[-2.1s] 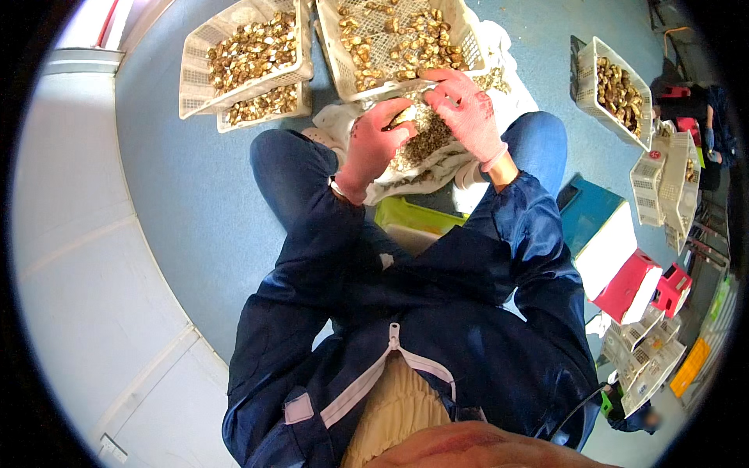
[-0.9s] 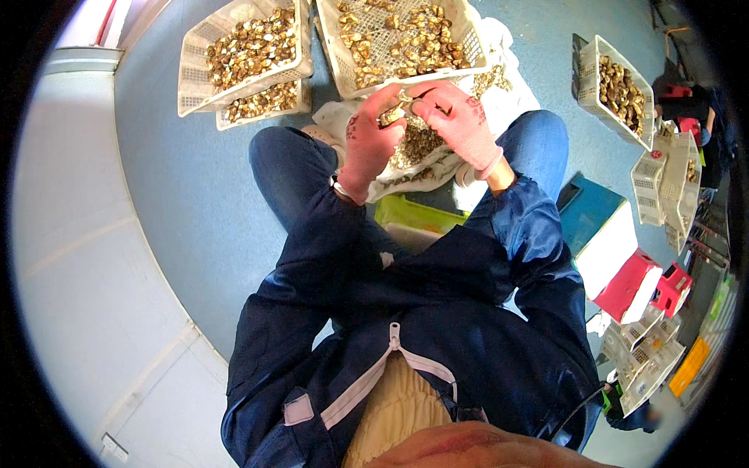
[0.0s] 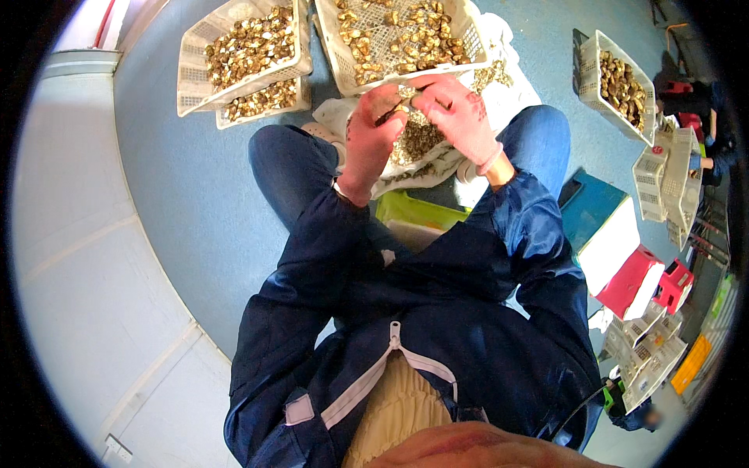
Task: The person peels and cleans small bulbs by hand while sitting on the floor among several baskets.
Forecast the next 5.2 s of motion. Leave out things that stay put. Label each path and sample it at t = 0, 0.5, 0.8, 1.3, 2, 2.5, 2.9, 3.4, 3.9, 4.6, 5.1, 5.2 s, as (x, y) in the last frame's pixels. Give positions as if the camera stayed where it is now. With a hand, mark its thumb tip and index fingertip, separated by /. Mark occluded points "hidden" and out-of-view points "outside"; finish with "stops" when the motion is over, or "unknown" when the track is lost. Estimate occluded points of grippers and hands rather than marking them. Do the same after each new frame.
small metal peeler: (415, 98) (414, 99) (413, 98) (419, 98) (427, 92) (424, 95) (422, 95) (415, 97) (420, 97) (439, 81) (457, 80) (463, 79)
left hand: (402, 116)/(395, 92) (401, 118)/(389, 92) (412, 126)/(416, 106) (410, 121)/(413, 102) (411, 123)/(405, 103) (400, 113)/(402, 95) (404, 120)/(397, 91) (403, 120)/(395, 90) (402, 116)/(396, 91) (376, 100)/(391, 91) (330, 32)/(335, 28) (370, 64)/(374, 50)
right hand: (426, 103)/(421, 97) (421, 105)/(419, 101) (421, 103)/(419, 102) (426, 103)/(425, 103) (429, 92)/(429, 92) (429, 97)/(429, 97) (427, 99)/(424, 97) (422, 105)/(417, 102) (425, 101)/(426, 101) (445, 81)/(444, 81) (464, 82)/(464, 84) (466, 82)/(464, 83)

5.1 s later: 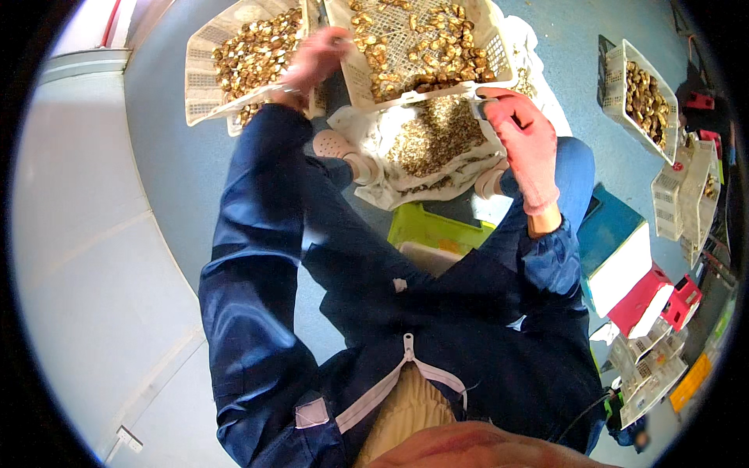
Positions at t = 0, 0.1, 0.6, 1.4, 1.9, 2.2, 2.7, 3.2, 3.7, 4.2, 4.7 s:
small metal peeler: (481, 110) (487, 109) (507, 110) (452, 127) (449, 133) (441, 138) (454, 125) (451, 127) stops
left hand: (344, 43)/(350, 37) (388, 74)/(392, 58) (438, 63)/(437, 62) (434, 156)/(437, 128) (436, 158)/(438, 133) (439, 159)/(442, 140) (438, 156)/(429, 131) (436, 147)/(443, 130) (430, 152)/(437, 133) (430, 154)/(424, 132) (424, 147)/(407, 119)
right hand: (489, 114)/(488, 114) (491, 113)/(488, 112) (511, 113)/(507, 117) (455, 135)/(454, 132) (454, 136)/(451, 133) (448, 141)/(449, 141) (457, 125)/(458, 126) (456, 128)/(454, 127) stops

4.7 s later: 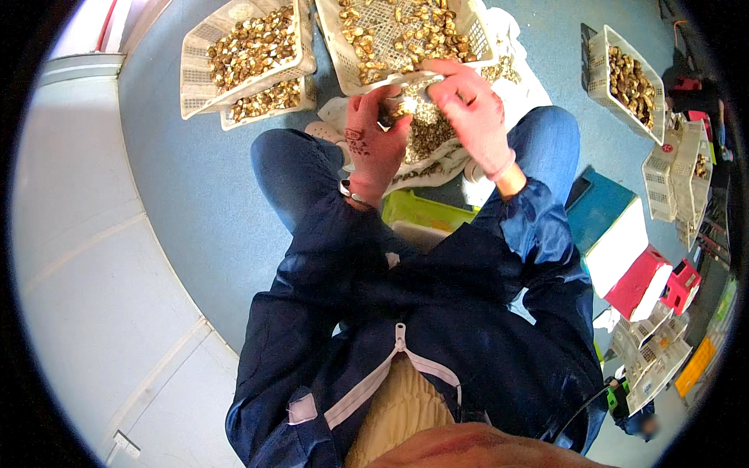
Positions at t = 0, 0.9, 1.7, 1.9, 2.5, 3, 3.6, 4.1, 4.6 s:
small metal peeler: (431, 91) (428, 94) (433, 93) (441, 88) (458, 88) (461, 92) (454, 73) (443, 83) (443, 85)
small brown and white bulb: (399, 108) (394, 110) (413, 103) (414, 106) hidden hidden hidden hidden hidden
small brown and white bulb: hidden hidden hidden hidden hidden hidden (427, 65) (427, 94) (419, 100)
left hand: (410, 118)/(391, 90) (415, 112)/(397, 93) (405, 106)/(418, 94) (410, 112)/(418, 97) (276, 43)/(260, 25) (376, 75)/(373, 72) (419, 89)/(429, 77) (426, 115)/(432, 105) (425, 121)/(426, 106)
right hand: (435, 96)/(433, 93) (435, 97)/(433, 92) (442, 93)/(439, 95) (445, 91)/(441, 90) (464, 89)/(465, 92) (466, 93)/(469, 102) (462, 76)/(453, 69) (447, 87)/(445, 83) (445, 89)/(444, 86)

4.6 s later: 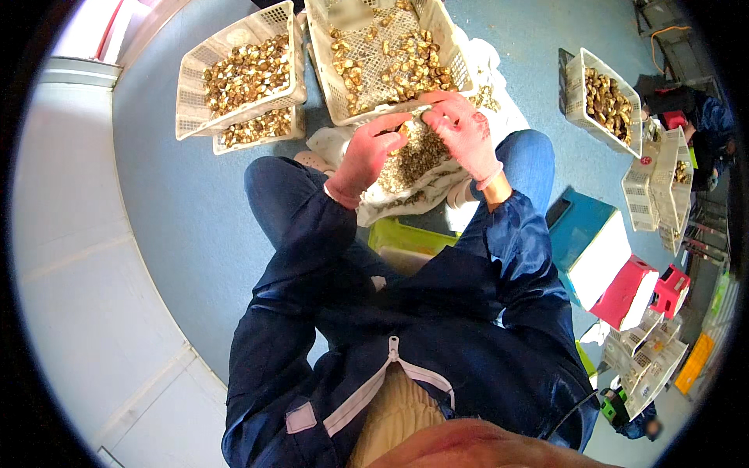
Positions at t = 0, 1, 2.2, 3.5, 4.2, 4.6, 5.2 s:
small metal peeler: (426, 117) (429, 111) (423, 115) (418, 121) (416, 123) (437, 103) (449, 120)
small brown and white bulb: (404, 131) (404, 130) (409, 131) (395, 134) (391, 135) (386, 130) hidden
left hand: (409, 151)/(410, 137) (403, 141)/(411, 122) (410, 141)/(417, 123) (401, 143)/(404, 117) (396, 136)/(397, 106) (393, 135)/(382, 105) (331, 73)/(333, 66)
right hand: (428, 121)/(427, 118) (430, 120)/(427, 118) (431, 115)/(432, 120) (427, 123)/(425, 118) (427, 119)/(422, 118) (441, 107)/(441, 110) (449, 123)/(449, 126)

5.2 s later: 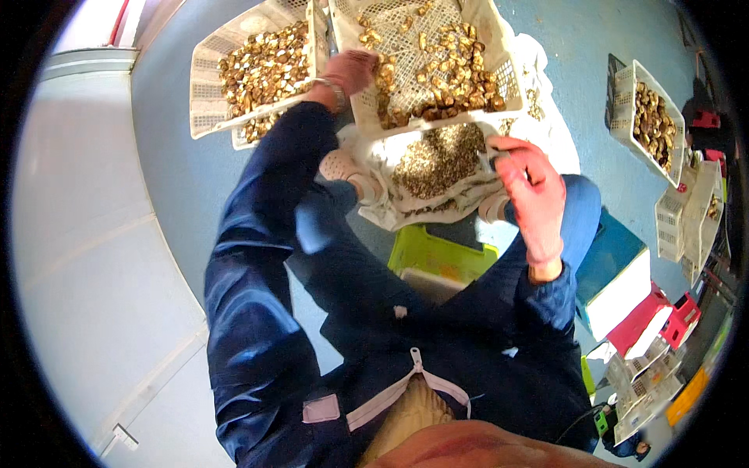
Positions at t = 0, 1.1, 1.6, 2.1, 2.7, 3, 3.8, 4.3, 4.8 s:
small metal peeler: (497, 163) (463, 152) (458, 165) (460, 161) (456, 164) (467, 151) (456, 162) stops
small brown and white bulb: hidden (439, 149) (436, 160) (437, 165) (433, 168) (430, 165) (438, 171) stops
left hand: (363, 69)/(366, 60) (437, 152)/(448, 140) (445, 174)/(448, 151) (439, 178)/(449, 154) (444, 178)/(447, 158) (442, 175)/(441, 153) (434, 165)/(451, 146) (426, 154)/(449, 144) (431, 156)/(450, 145)
right hand: (496, 167)/(496, 169) (477, 154)/(465, 152) (467, 170)/(465, 162) (470, 166)/(467, 160) (465, 169)/(462, 162) (465, 162)/(465, 156) (474, 161)/(472, 160) (472, 165)/(467, 161) (468, 165)/(464, 160)

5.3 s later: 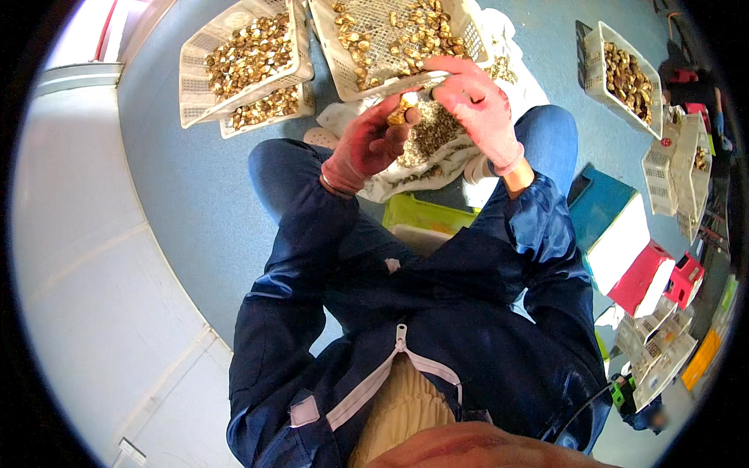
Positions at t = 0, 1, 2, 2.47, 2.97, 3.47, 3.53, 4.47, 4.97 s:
small metal peeler: (434, 92) (446, 86) (445, 89) (441, 113) (449, 129) (457, 84) (453, 86) (423, 108) (432, 102)
small brown and white bulb: hidden hidden hidden hidden hidden (402, 52) (407, 76) (404, 108) (405, 116)
left hand: (387, 96)/(410, 96) (410, 113)/(427, 90) (398, 107)/(395, 71) (288, 39)/(280, 23) (370, 47)/(367, 44) (397, 65)/(409, 54) (399, 84)/(413, 69) (403, 125)/(408, 113) (403, 125)/(410, 114)
right hand: (440, 98)/(438, 97) (457, 87)/(452, 89) (452, 94)/(450, 92) (443, 116)/(452, 120) (453, 137)/(459, 131) (461, 90)/(460, 88) (457, 91)/(454, 84) (427, 111)/(424, 102) (436, 105)/(436, 106)

